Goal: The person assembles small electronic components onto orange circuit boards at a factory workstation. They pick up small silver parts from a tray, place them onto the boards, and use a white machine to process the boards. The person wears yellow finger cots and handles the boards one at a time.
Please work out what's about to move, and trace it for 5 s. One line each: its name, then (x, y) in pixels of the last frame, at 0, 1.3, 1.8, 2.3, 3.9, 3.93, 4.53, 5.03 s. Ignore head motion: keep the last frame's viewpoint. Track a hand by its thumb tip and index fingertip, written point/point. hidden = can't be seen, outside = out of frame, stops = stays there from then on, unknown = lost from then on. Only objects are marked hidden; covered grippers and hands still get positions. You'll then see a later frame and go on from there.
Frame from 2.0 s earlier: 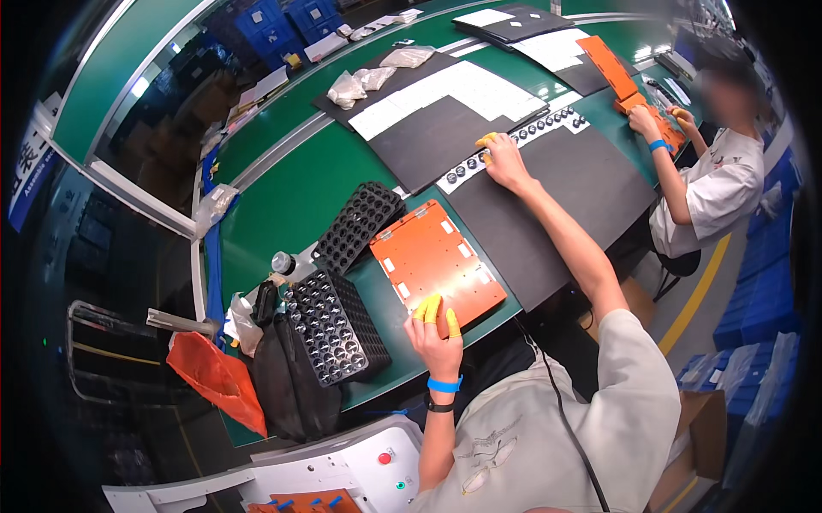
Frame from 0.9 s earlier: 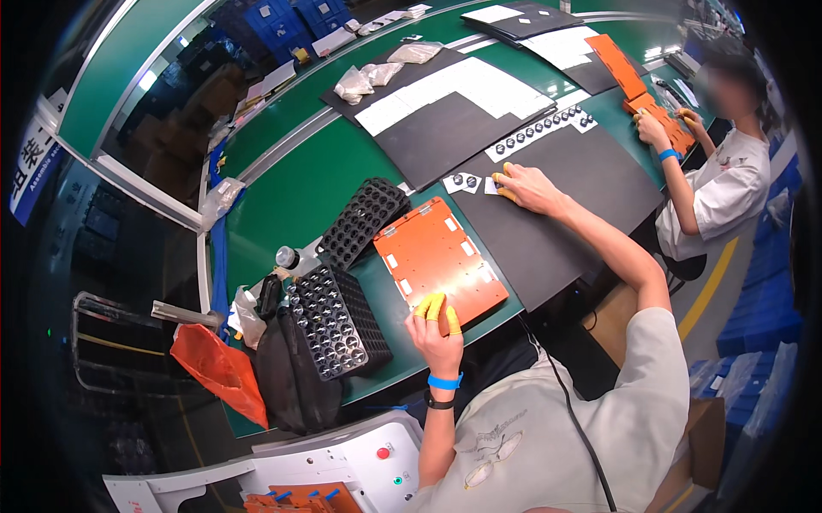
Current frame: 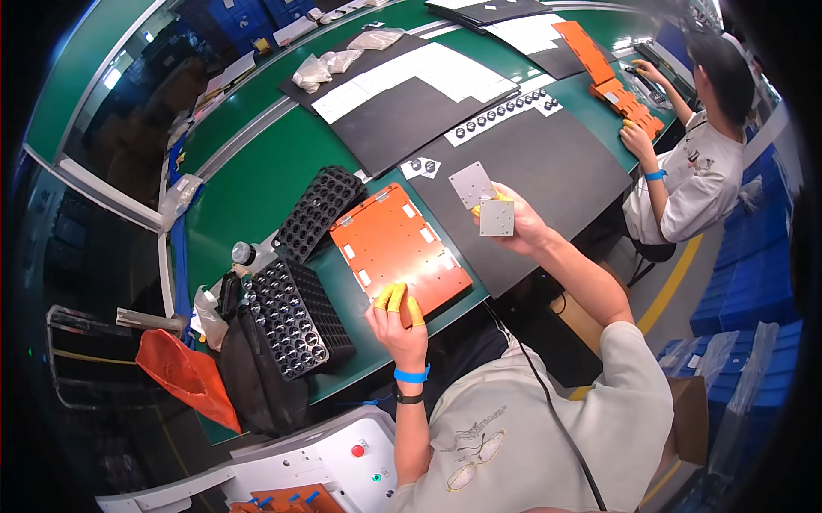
small square plate with black knob: (497, 218) (478, 188) stops
small square plate with black knob: (459, 133) (452, 140) (470, 103) (481, 134) (463, 143) stops
small square plate with black knob: (470, 127) hidden (481, 146) (495, 159) (481, 152) stops
right hand: (490, 195)/(469, 183) (454, 143)/(460, 131) (474, 116)/(468, 124) (491, 157)/(478, 154) (470, 138)/(469, 130) (473, 132)/(472, 124) (479, 126)/(477, 119) (498, 136)/(472, 137)

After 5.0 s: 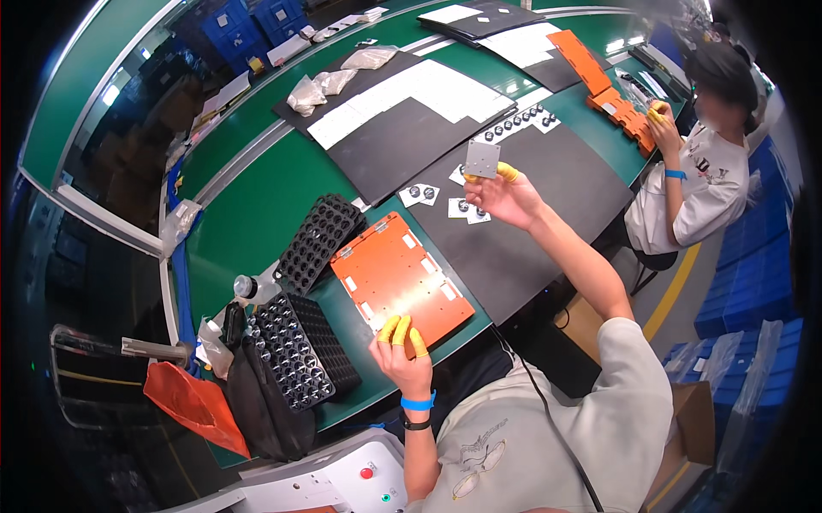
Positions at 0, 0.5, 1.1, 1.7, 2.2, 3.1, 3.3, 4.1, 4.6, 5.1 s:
small square plate with black knob: (428, 194) (428, 194) (428, 194) (428, 194) (428, 194) (428, 194) (428, 194) (428, 194) (431, 193) (434, 173)
small square plate with black knob: (460, 208) (460, 208) (460, 208) (460, 208) (460, 208) (460, 208) (460, 208) (446, 167) hidden hidden
small square plate with black knob: (459, 174) (459, 174) (459, 174) (459, 174) (454, 163) (457, 158) (457, 157) hidden hidden hidden
small square plate with black knob: (480, 174) (480, 174) (481, 173) (468, 151) hidden hidden hidden hidden hidden hidden
small square plate with black knob: (482, 159) (477, 143) stops
right hand: (497, 161)/(470, 163) (483, 144)/(478, 133) (480, 177)/(485, 162) (470, 156)/(470, 144) (457, 168)/(458, 157) (461, 163)/(463, 149) (461, 161)/(463, 147) (452, 169)/(451, 158) (433, 196)/(435, 184) (445, 173)/(439, 163)

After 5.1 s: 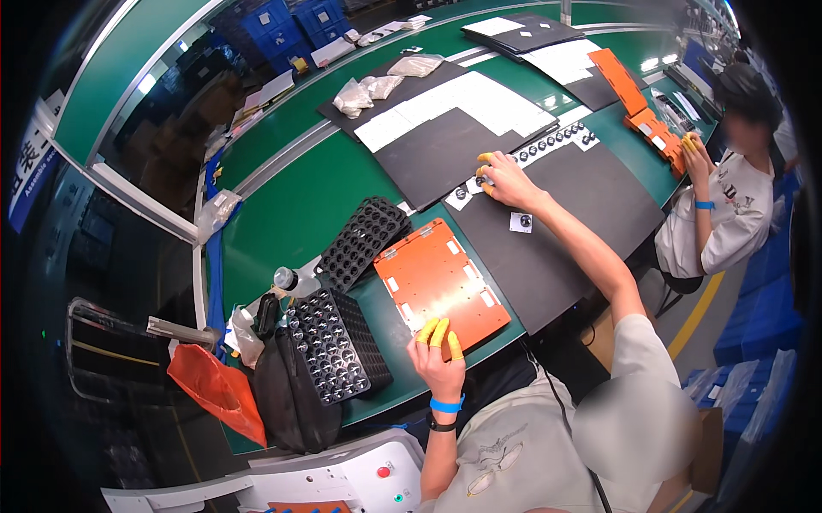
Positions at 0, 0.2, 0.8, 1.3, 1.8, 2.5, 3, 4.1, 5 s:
orange hinged fixture: (441, 285) (441, 285) (441, 285) (441, 285) (441, 285) (441, 285) (440, 286) (427, 275) (414, 249)
small square plate with black knob: (521, 223) (521, 223) (521, 223) (521, 223) (507, 222) (451, 199) stops
left hand: (452, 334)/(447, 323) (451, 334)/(446, 323) (452, 334)/(447, 324) (452, 333)/(448, 323) (453, 334)/(449, 324) (453, 332)/(448, 323) (451, 333)/(435, 322) (448, 358)/(421, 353) (452, 355)/(424, 357)
right hand: (488, 185)/(482, 175) (487, 184)/(480, 174) (463, 197)/(459, 186) (473, 188)/(473, 178) (510, 218)/(515, 210) (457, 197)/(459, 191) (477, 294)/(475, 256) (401, 219)/(409, 195) (453, 245)/(470, 243)

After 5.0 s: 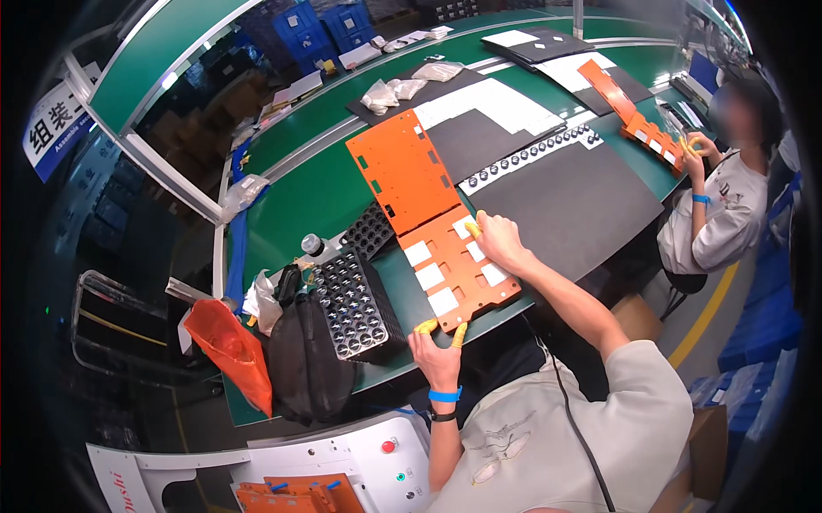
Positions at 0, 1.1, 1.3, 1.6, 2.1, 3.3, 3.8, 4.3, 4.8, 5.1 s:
small square plate with black knob: (465, 227) (540, 229) (541, 238) stops
small square plate with black knob: (477, 250) (546, 239) (558, 237) (567, 235) stops
left hand: (465, 325)/(437, 326) (462, 327)/(434, 326) (462, 328)/(437, 325) (457, 354)/(441, 343) outside outside outside outside outside (446, 378)/(436, 370)
right hand: (469, 226)/(484, 226) (547, 235)/(558, 230) (550, 245)/(558, 238) (502, 311)/(505, 307) (447, 385)/(452, 379) (450, 373)/(452, 371) (448, 377)/(450, 376) (443, 377)/(447, 375) (450, 374)/(452, 374) (471, 373)/(471, 368)

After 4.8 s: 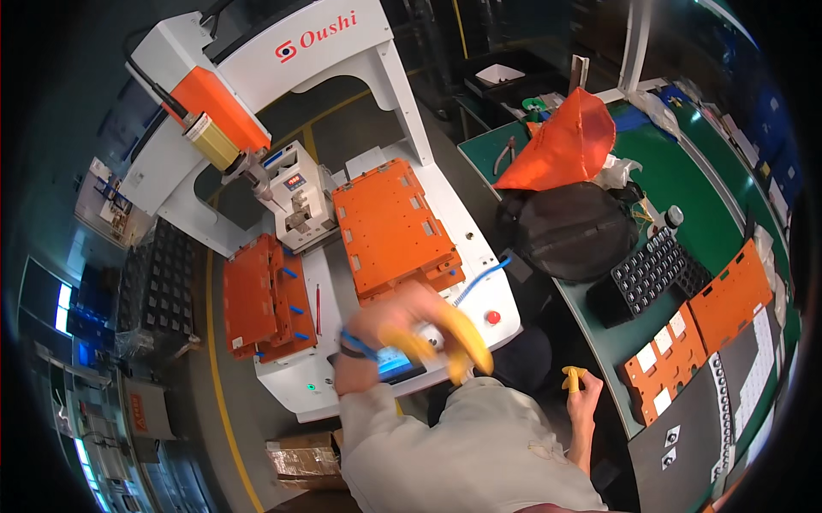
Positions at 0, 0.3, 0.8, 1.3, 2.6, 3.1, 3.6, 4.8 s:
small square plate with black knob: (670, 436) (670, 436) (670, 436) (670, 436) (670, 436) (670, 436) (684, 440) (712, 457)
small square plate with black knob: (668, 458) (668, 458) (668, 458) (664, 459) (715, 462) (718, 463) (721, 464) hidden
left hand: (439, 356)/(476, 344) (598, 379)/(605, 368) (627, 405)/(650, 381) (637, 398)/(659, 356) (640, 391)/(659, 356) stops
right hand: (570, 371)/(566, 371) (571, 390)/(575, 389) (650, 419)/(655, 424) (658, 456)/(664, 463) (708, 466)/(714, 465) (714, 459)/(715, 464) (675, 439)/(676, 449) (709, 456)/(711, 462)

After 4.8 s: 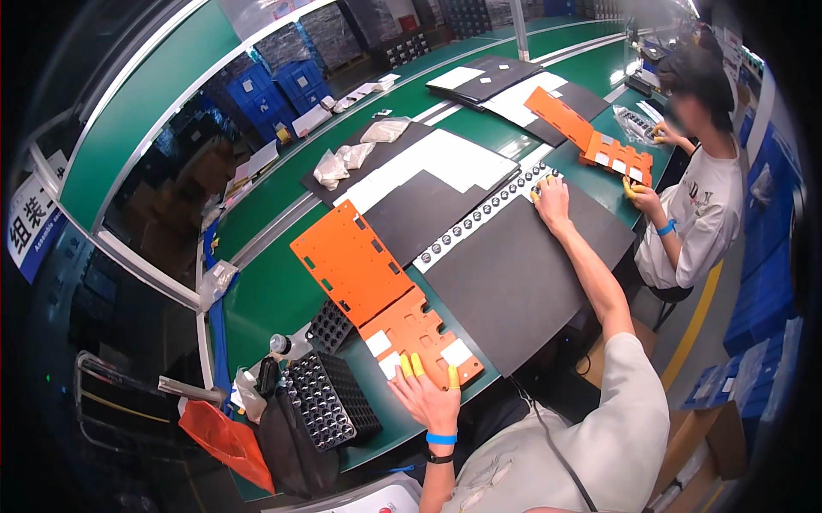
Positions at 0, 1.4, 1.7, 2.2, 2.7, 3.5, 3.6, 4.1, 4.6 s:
small square plate with black knob: (456, 353) (456, 353) (456, 353) (454, 353) (455, 349) (535, 283) (533, 284) (523, 206) (524, 197)
small square plate with black knob: (390, 366) (390, 366) (390, 366) (408, 387) (430, 374) (450, 342) stops
left hand: (449, 367)/(414, 358) (447, 367)/(414, 358) (434, 376)/(401, 366) (406, 390)/(398, 400) (421, 376)/(415, 382) (446, 359)/(438, 360) stops
right hand: (533, 194)/(539, 186) (551, 189)/(558, 182) (538, 198)/(543, 182) (456, 350)/(472, 343) (458, 343)/(470, 341) (552, 283)/(553, 273) (544, 286)/(549, 274) (532, 210)/(531, 199) (530, 201)/(528, 191)

